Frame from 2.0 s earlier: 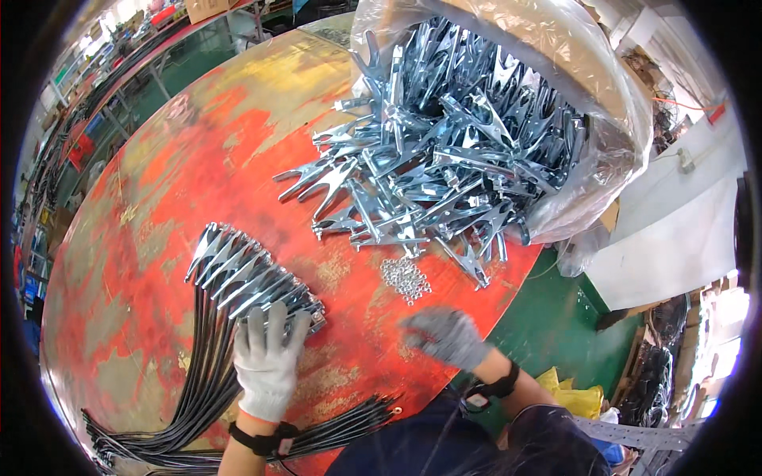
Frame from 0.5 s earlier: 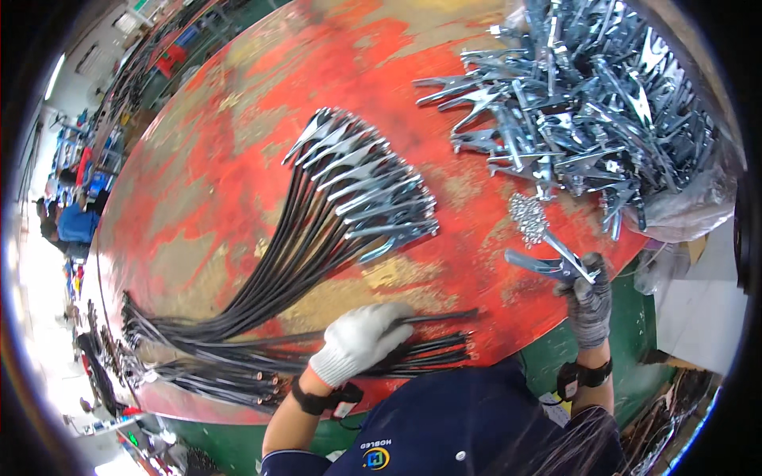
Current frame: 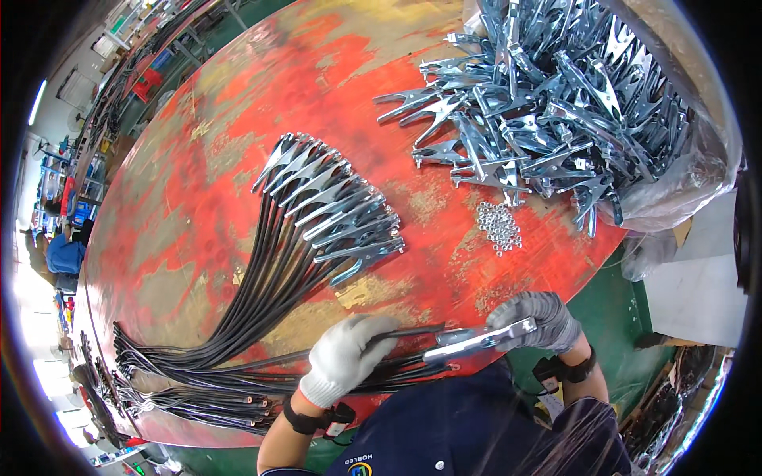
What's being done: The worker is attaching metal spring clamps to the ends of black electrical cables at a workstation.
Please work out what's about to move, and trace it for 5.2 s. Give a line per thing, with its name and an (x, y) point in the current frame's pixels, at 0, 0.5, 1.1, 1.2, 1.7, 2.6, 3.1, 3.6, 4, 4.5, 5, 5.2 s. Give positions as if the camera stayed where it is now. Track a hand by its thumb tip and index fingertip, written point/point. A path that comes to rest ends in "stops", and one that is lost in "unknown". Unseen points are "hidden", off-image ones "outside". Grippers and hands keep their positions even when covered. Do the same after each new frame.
metal spring clamp: (482, 340) (455, 337) (450, 347) (432, 354) (415, 361) (397, 358) (394, 352) (406, 304) (411, 303) stops
black cable: (292, 356) (293, 362) (290, 363) (292, 360) (284, 353) (274, 369) (275, 366) (289, 341) (296, 340) (292, 344) stops
left hand: (392, 343)/(390, 325) (392, 352)/(399, 336) (389, 363)/(399, 349) (390, 365)/(400, 352) (392, 372)/(396, 354) (371, 380)/(383, 356) (373, 374)/(380, 350) (399, 311)/(416, 295) (402, 314)/(418, 299) stops
right hand: (501, 349)/(500, 323) (479, 345)/(469, 326) (472, 353)/(460, 337) (456, 355)/(441, 339) (438, 353)/(423, 345) (427, 353)/(408, 328) (437, 323)/(412, 322) (442, 296)/(430, 281) (499, 272)/(502, 263) (463, 299)/(464, 285) (442, 305)/(446, 290) (436, 305)/(440, 282)

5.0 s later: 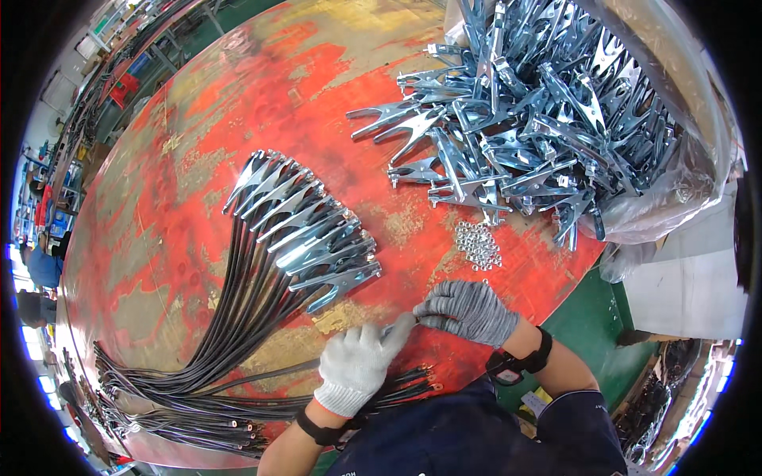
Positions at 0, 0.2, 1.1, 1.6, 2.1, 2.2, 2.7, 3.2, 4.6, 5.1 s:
metal spring clamp: (391, 330) (393, 329) (381, 293) (367, 264) (355, 271) stops
black cable: (272, 372) (269, 374) (263, 364) (242, 361) (232, 370) stops
metal spring clamp: hidden hidden hidden hidden hidden hidden (538, 272) (456, 366) (383, 393) (376, 390)
black cable: hidden hidden hidden hidden (245, 409) (244, 410) (241, 390) (256, 396) (252, 397) (254, 405)
left hand: (385, 341)/(404, 317) (384, 340)/(402, 318) (365, 303)/(367, 289) (364, 291)/(351, 244) (256, 398)/(251, 390) (256, 402)/(254, 395) (294, 385)/(290, 375) (363, 380)/(364, 365) (365, 409)/(369, 395) (355, 407)/(356, 391)
right hand: (422, 328)/(426, 312) (416, 327)/(419, 303) (467, 316)/(463, 300) (570, 210)/(570, 186) (589, 204)/(584, 187) (592, 206)/(584, 191) (544, 281)/(539, 255) (479, 370)/(475, 344) (404, 390)/(382, 373) (411, 383)/(390, 363)

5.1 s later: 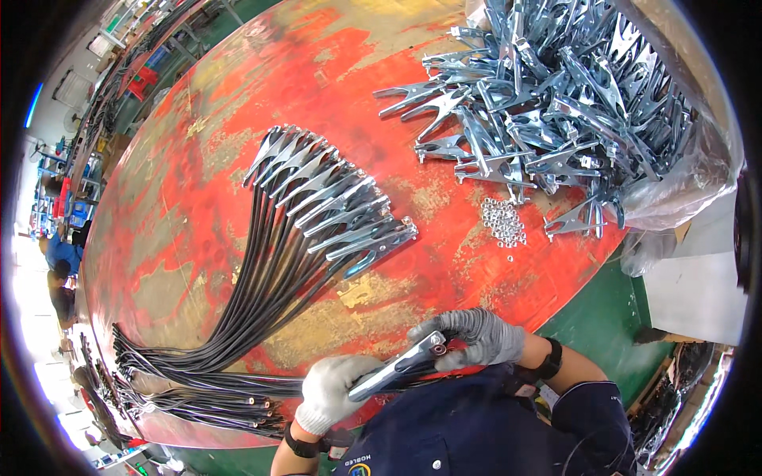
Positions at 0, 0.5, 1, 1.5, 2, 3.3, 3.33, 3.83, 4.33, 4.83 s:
metal spring clamp: (399, 365) (396, 358) (404, 311) (409, 313) (408, 311) (410, 311) (411, 310) (377, 253) (372, 264) (372, 264)
black cable: (274, 378) (274, 378) (282, 355) (287, 353) (282, 354) (284, 355) (285, 354) (251, 344) (239, 358) (239, 358)
metal spring clamp: (575, 220) (575, 220) (575, 220) (575, 220) (575, 220) (575, 220) (575, 220) (575, 220) (570, 239) (563, 260)
left hand: (376, 384)/(378, 367) (375, 377)/(386, 356) (391, 328)/(404, 305) (391, 329)/(407, 310) (397, 329)/(418, 306) (396, 329)/(417, 306) (396, 329)/(417, 306) (368, 270)/(382, 245) (367, 309)/(353, 274) (253, 381)/(255, 376)
right hand: (434, 359)/(414, 338) (438, 320)/(414, 326) (431, 296)/(417, 288) (510, 271)/(513, 260) (444, 307)/(442, 295) (454, 332)/(446, 298) (453, 332)/(445, 297) (540, 253)/(547, 232) (565, 229)/(568, 207) (611, 240)/(622, 219)

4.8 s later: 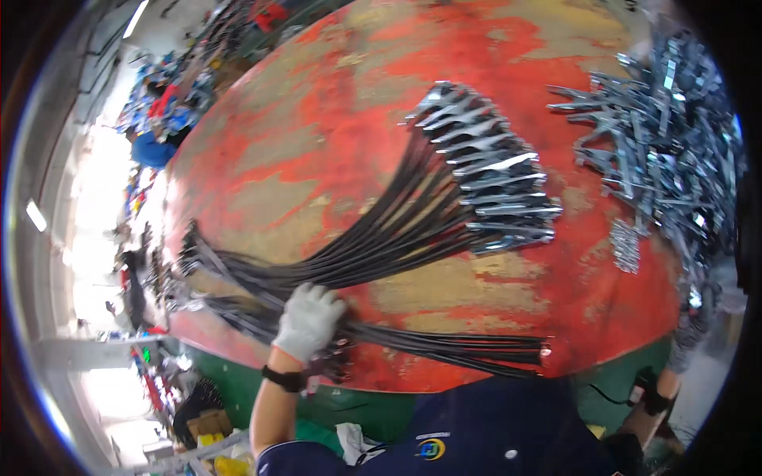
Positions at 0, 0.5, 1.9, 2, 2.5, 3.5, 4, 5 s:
metal spring clamp: (655, 298) (644, 315) (572, 333) (545, 336) (510, 346) (494, 331) (524, 284) hidden
black cable: (321, 321) (381, 312) (377, 309) (377, 311) (378, 310) (370, 314) hidden hidden
left hand: (336, 315)/(339, 309) (489, 328)/(490, 314) (482, 325)/(484, 315) (476, 331)/(484, 320) (481, 346)/(490, 334) (472, 340)/(486, 327) (494, 309)/(524, 286) (511, 278)/(538, 257)
right hand: (689, 302)/(704, 286) (668, 325)/(673, 293) (595, 344)/(601, 310) (573, 344)/(574, 320) (537, 349)/(538, 326) (546, 317)/(524, 309) (548, 284)/(536, 276) (609, 275)/(620, 259)

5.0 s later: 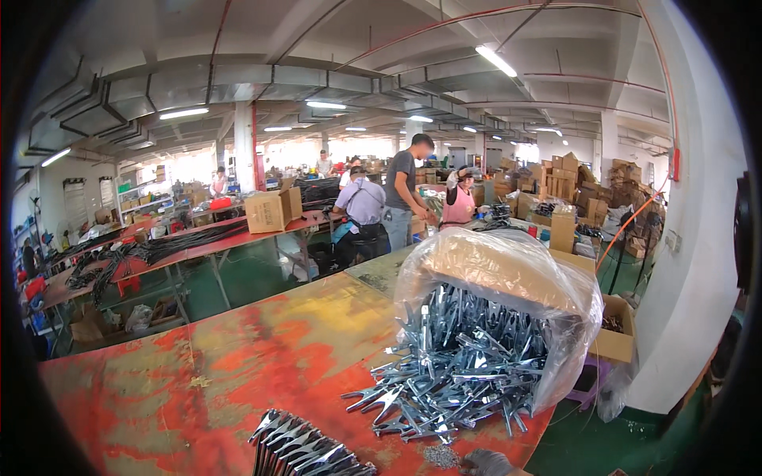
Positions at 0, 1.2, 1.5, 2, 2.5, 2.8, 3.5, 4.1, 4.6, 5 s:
right hand: (461, 472)/(464, 457) outside outside outside outside outside outside outside (496, 443)/(508, 414) (499, 450)/(502, 441)

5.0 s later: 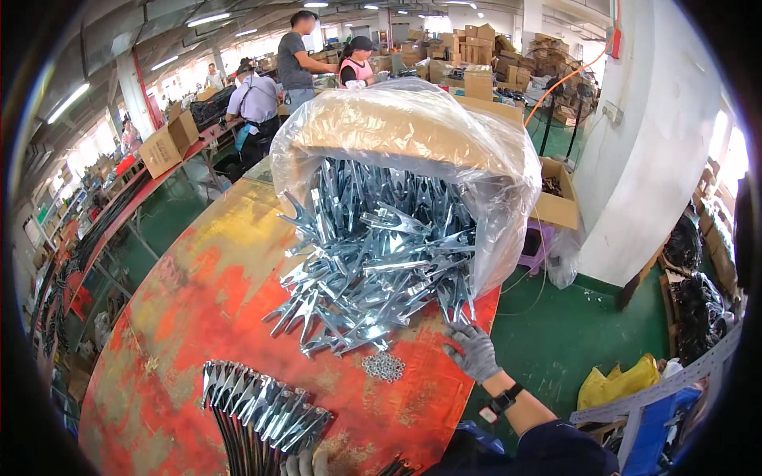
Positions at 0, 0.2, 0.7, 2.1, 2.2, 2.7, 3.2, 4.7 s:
metal spring clamp: (458, 317) (470, 311) hidden (438, 415) (427, 416) (430, 396) (415, 391) (379, 472)
left hand: (336, 474)/(319, 456) outside outside outside outside outside/(355, 464) (331, 471)/(328, 458) outside
right hand: (449, 343)/(450, 332) (487, 302)/(482, 300) (511, 329)/(507, 326) (452, 385)/(440, 376) (448, 401)/(434, 376) (437, 395)/(429, 385) (423, 397)/(415, 382) (396, 465)/(382, 455)

